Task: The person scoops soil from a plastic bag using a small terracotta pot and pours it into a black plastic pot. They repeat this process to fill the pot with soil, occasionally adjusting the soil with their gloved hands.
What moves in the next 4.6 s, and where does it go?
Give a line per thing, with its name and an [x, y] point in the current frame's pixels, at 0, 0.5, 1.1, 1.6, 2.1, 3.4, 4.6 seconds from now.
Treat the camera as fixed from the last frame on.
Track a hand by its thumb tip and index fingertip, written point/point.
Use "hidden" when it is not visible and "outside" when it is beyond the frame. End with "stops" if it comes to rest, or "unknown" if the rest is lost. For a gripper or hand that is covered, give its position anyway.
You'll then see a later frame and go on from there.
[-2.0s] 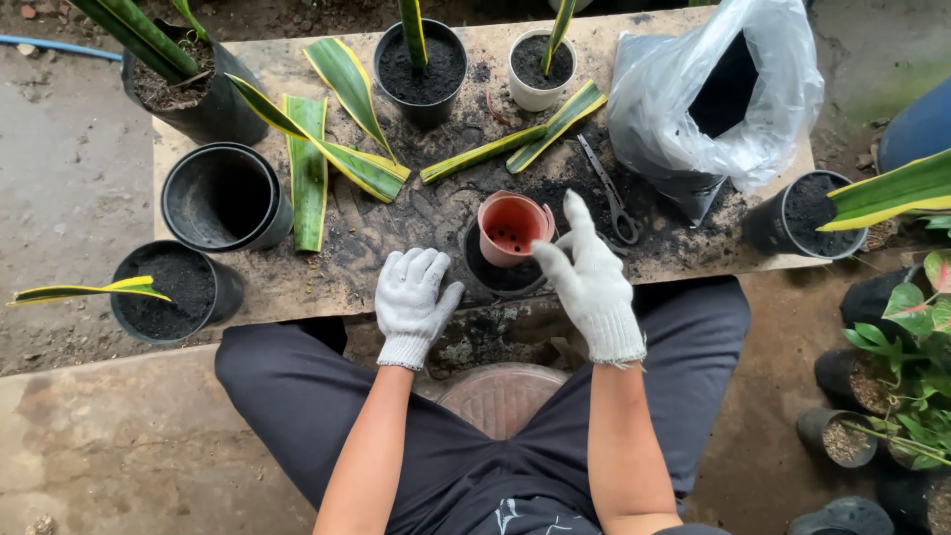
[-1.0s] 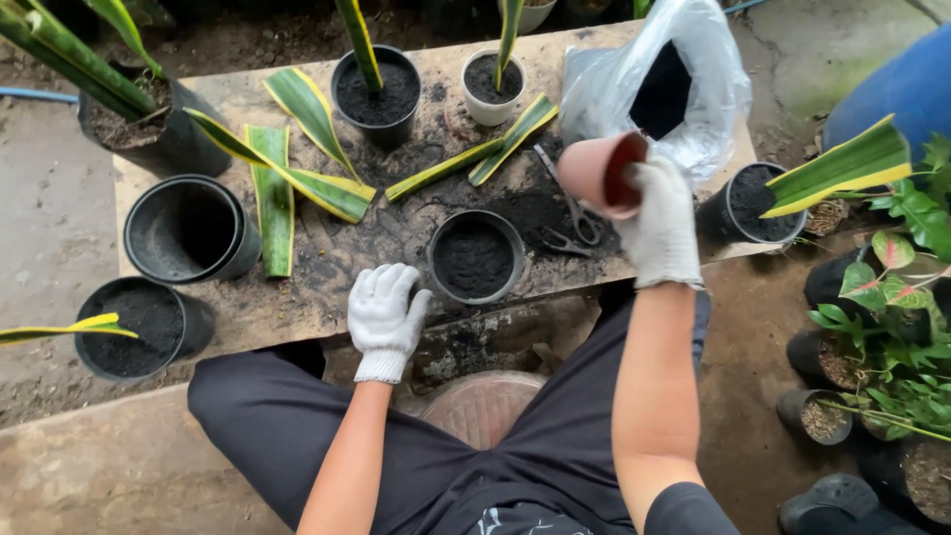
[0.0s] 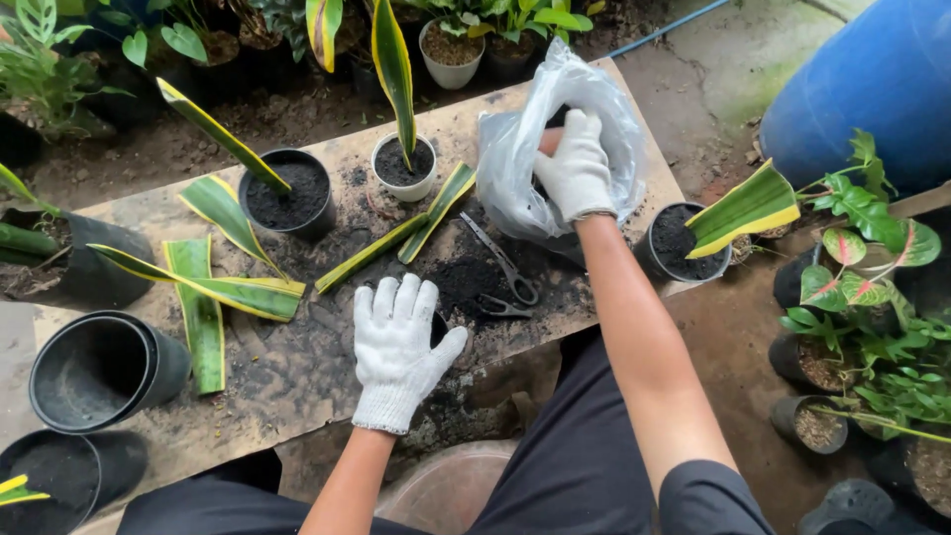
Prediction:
small terracotta-colored pot: [556, 144] [547, 171] [576, 144] [555, 164] [586, 155] [463, 319] [461, 327]
left hand: [466, 334]/[427, 285] [471, 336]/[427, 294] [469, 332]/[431, 295] [471, 337]/[430, 296] [469, 335]/[432, 295] [359, 379]/[328, 354] [356, 381]/[328, 358]
right hand: [531, 154]/[575, 122] [513, 172]/[536, 146] [592, 126]/[597, 127] [534, 158]/[562, 131] [603, 138]/[606, 139] [480, 316]/[510, 279] [482, 320]/[508, 285]

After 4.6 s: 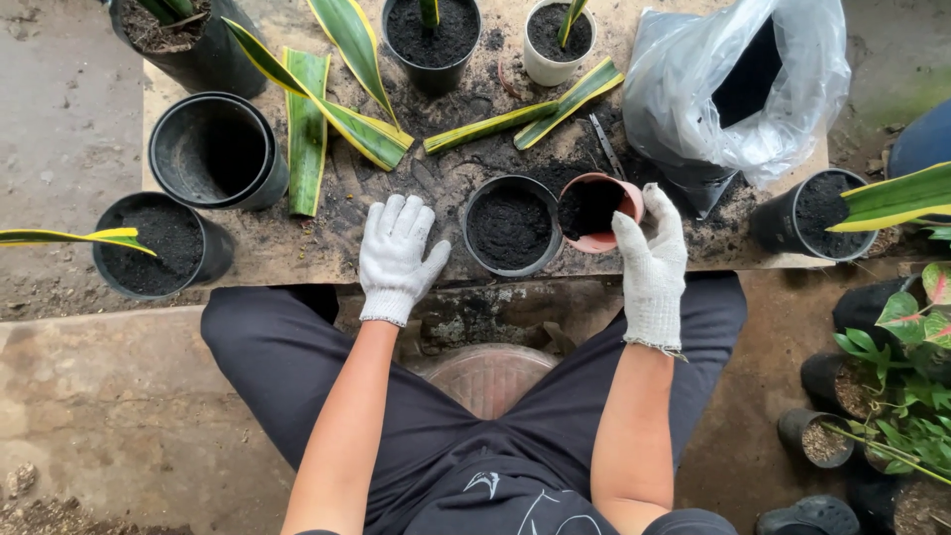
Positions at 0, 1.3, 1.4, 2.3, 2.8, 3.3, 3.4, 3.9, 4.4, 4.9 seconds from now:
small terracotta-colored pot: [599, 213] [589, 219] [590, 219] [581, 212] [570, 190] [569, 184] [566, 185] [542, 186] [534, 191] [546, 205]
right hand: [618, 214]/[651, 189] [601, 227]/[645, 194] [602, 227]/[644, 195] [599, 219]/[643, 185] [566, 197]/[620, 162] [581, 188]/[635, 155] [573, 194]/[621, 157] [542, 203]/[592, 155] [538, 210]/[585, 156] [549, 227]/[596, 176]

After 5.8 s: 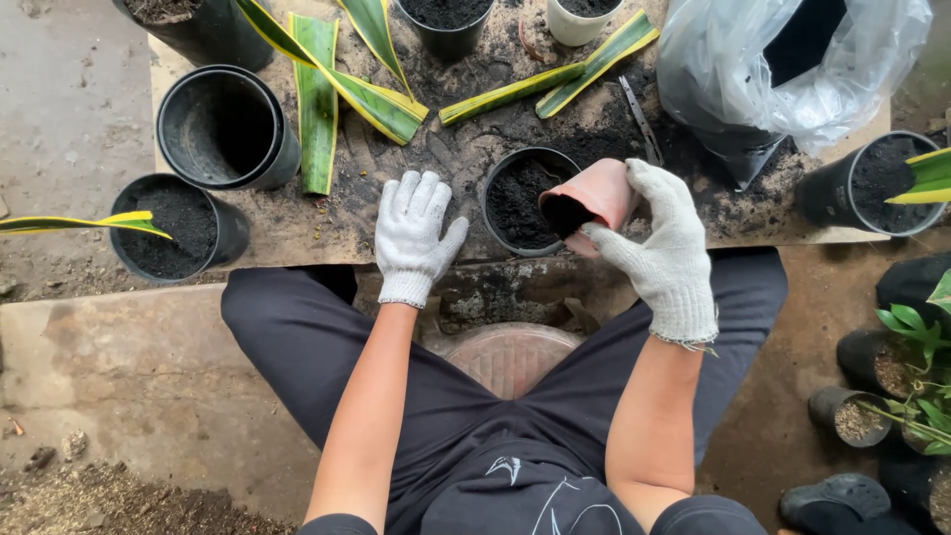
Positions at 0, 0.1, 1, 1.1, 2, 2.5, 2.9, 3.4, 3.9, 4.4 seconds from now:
small terracotta-colored pot: [587, 204] [595, 201] [565, 206] [562, 204] [545, 191] [561, 164] [571, 159] [605, 176] [618, 166] [603, 152]
right hand: [591, 229]/[638, 165] [597, 226]/[649, 165] [563, 238]/[607, 168] [556, 234]/[602, 170] [537, 217]/[589, 156] [541, 189]/[601, 137] [555, 179]/[618, 131] [596, 198]/[661, 147] [597, 188]/[674, 143] [590, 190]/[660, 136]

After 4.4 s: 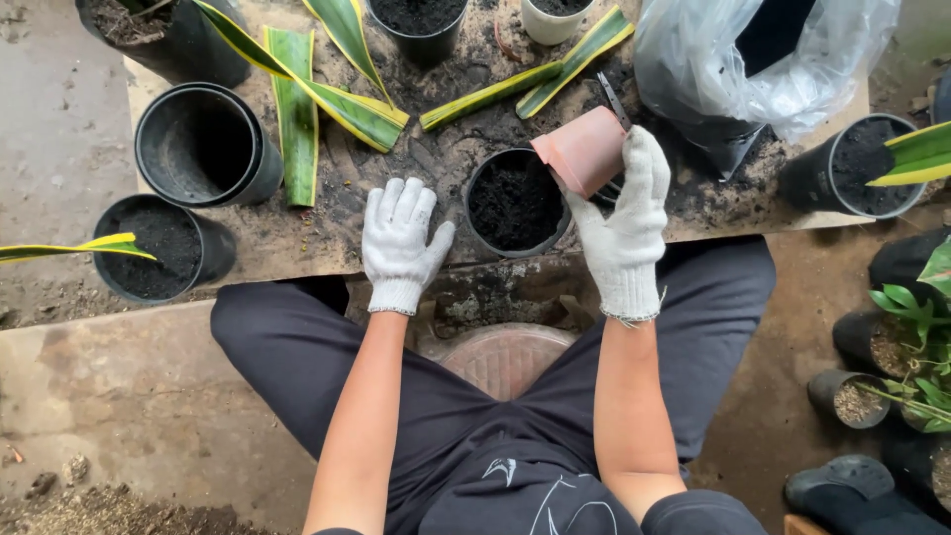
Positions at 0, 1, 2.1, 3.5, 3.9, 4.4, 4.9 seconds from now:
small terracotta-colored pot: [581, 152] [612, 155] [489, 203] [510, 169] [501, 209] [551, 200] [552, 179]
left hand: [452, 223]/[428, 197] [453, 227]/[427, 192] [553, 236]/[496, 180] [468, 257]/[439, 212] stops
right hand: [571, 190]/[635, 133] [599, 185]/[683, 138] [563, 249]/[581, 181] [498, 220]/[512, 208] [490, 253]/[504, 246] [537, 242]/[556, 234] [530, 221]/[554, 216]

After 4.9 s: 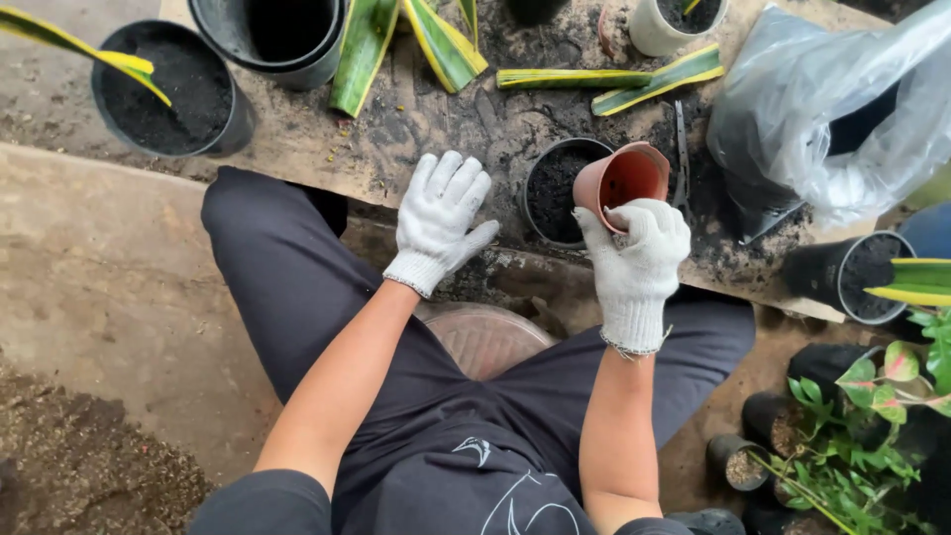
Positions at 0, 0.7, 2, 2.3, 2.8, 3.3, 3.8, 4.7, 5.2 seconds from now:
small terracotta-colored pot: [621, 186] [605, 161] [585, 192] [580, 183] [614, 173] [620, 209] [588, 209] [612, 166] [725, 213]
right hand: [581, 218]/[611, 221] [557, 196]/[593, 204] [546, 222]/[578, 230] [542, 216]/[573, 222] [571, 200]/[602, 211] [582, 234]/[608, 242] [553, 244]/[579, 247] [565, 195]/[599, 204] [680, 236]/[707, 250]

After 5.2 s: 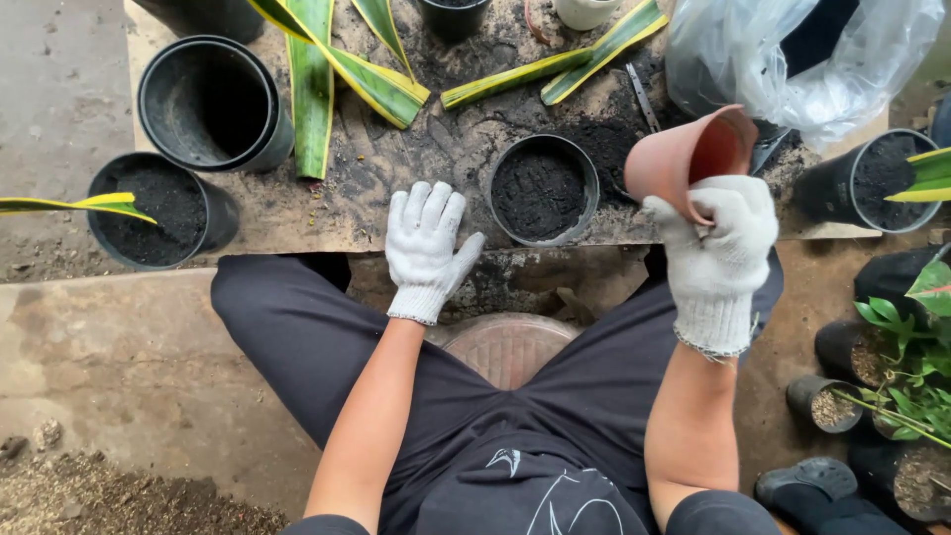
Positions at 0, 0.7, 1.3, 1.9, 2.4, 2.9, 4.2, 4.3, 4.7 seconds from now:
small terracotta-colored pot: [689, 165] [555, 159] [542, 193] [696, 203] [583, 227] [633, 228] [808, 8] [813, 13] [816, 3]
left hand: [484, 235]/[459, 193] [485, 236]/[459, 196] [483, 234]/[456, 197] [495, 246]/[470, 202] [599, 215]/[567, 156] [638, 226]/[638, 159] [586, 230]/[562, 129] stops
right hand: [653, 200]/[682, 208] [522, 198]/[555, 199] [521, 230]/[545, 232] [659, 245]/[682, 230] [577, 298]/[595, 248] [669, 228]/[660, 164] [782, 35]/outside [791, 34]/outside [794, 26]/[814, 2]

